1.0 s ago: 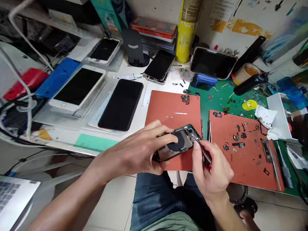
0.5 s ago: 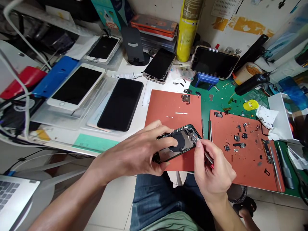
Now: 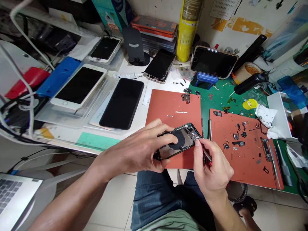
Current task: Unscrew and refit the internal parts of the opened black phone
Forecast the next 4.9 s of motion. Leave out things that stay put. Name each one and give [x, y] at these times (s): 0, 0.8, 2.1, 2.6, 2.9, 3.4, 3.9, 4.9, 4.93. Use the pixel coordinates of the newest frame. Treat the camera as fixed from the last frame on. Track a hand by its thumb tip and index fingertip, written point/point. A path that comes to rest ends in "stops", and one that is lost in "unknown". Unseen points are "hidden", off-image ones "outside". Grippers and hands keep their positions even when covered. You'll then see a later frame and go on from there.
silver screwdriver with red cap: [205, 153] [212, 157] [202, 153] [200, 155] [200, 155] [201, 154] [199, 157] [193, 154] [193, 155]
right hand: [199, 144]/[198, 143] [204, 148]/[209, 143] [197, 149]/[196, 146] [193, 148]/[192, 146] [193, 148]/[192, 146] [195, 146]/[194, 144] [192, 150]/[192, 150] [187, 151]/[186, 147] [189, 153]/[188, 149]

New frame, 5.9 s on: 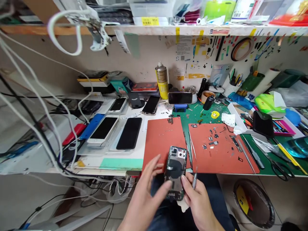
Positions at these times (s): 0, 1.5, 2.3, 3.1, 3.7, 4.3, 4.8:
opened black phone housing: [176, 171] [180, 195] stops
silver screwdriver with red cap: [195, 181] [197, 192] [199, 192] stops
left hand: [168, 177]/[161, 155] [171, 181]/[174, 166] [171, 183]/[175, 161] [174, 194]/[176, 159] [174, 195]/[176, 160] [172, 188]/[177, 161] [170, 183]/[177, 162]
right hand: [182, 175]/[177, 182] [184, 186]/[186, 204] [185, 185]/[184, 200] stops

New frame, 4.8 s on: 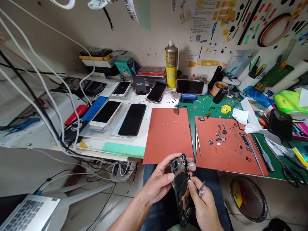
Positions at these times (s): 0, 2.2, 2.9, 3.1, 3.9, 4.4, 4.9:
opened black phone housing: [182, 188] [170, 148] stops
silver screwdriver with red cap: [202, 190] [185, 162] [182, 154] [181, 154] [179, 154] [177, 155] [174, 152]
left hand: [172, 176]/[181, 155] [162, 162]/[168, 136] [162, 159]/[168, 144] [163, 159]/[167, 142] [161, 159]/[168, 147] stops
right hand: [187, 180]/[184, 195] [186, 170]/[181, 165] [181, 155]/[179, 153] [180, 154]/[177, 151] [178, 155]/[175, 150] stops

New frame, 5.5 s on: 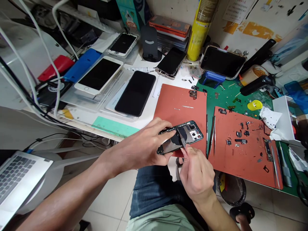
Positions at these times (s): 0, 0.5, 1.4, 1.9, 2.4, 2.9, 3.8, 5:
opened black phone housing: [180, 137] [180, 137] [180, 137] [180, 137] [180, 137] [180, 137] [185, 142] [190, 169]
silver screwdriver with red cap: [185, 147] [194, 148] [194, 145] [194, 144] [193, 143] [192, 143] [216, 175] [215, 170]
left hand: [168, 148]/[178, 137] [166, 149]/[177, 135] [163, 149]/[179, 137] [163, 149]/[179, 136] [162, 149]/[180, 137] [164, 148]/[180, 137] [174, 154]/[184, 128] [182, 160]/[193, 150]
right hand: [186, 151]/[184, 147] [193, 153]/[193, 148] [195, 150]/[194, 144] [197, 151]/[194, 144] [198, 151]/[193, 143] [195, 149]/[193, 144] [207, 172]/[201, 173] [207, 165]/[201, 164]

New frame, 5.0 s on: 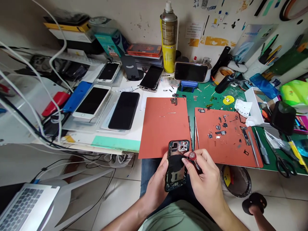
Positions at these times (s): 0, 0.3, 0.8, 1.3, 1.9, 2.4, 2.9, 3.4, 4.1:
left hand: [168, 159]/[179, 149] [167, 161]/[179, 150] [167, 160]/[178, 148] [165, 153]/[175, 146] [174, 160]/[177, 148] [177, 156]/[178, 148] [181, 161]/[178, 148] [179, 161]/[176, 148] [179, 151]/[177, 147]
right hand: [188, 159]/[183, 159] [187, 158]/[183, 163] [188, 158]/[184, 162] [181, 164]/[182, 161] [181, 162]/[181, 169] [183, 160]/[184, 158] [186, 156]/[184, 161] [184, 158]/[188, 155] [183, 159]/[185, 154]

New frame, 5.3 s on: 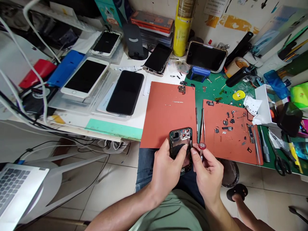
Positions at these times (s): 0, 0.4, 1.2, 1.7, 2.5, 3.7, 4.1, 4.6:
opened black phone housing: [181, 150] [181, 150] [183, 149] [181, 147] [182, 147] [185, 145] [186, 144] [182, 147]
silver screwdriver with red cap: [202, 153] [202, 152] [204, 149] [205, 154] [209, 152] [203, 145] [203, 144] [203, 147]
right hand: [193, 150]/[189, 152] [193, 149]/[189, 150] [194, 146]/[192, 154] [194, 151]/[191, 152] [197, 148]/[195, 146] [196, 142]/[191, 145] [196, 142]/[191, 144] [198, 146]/[194, 138]

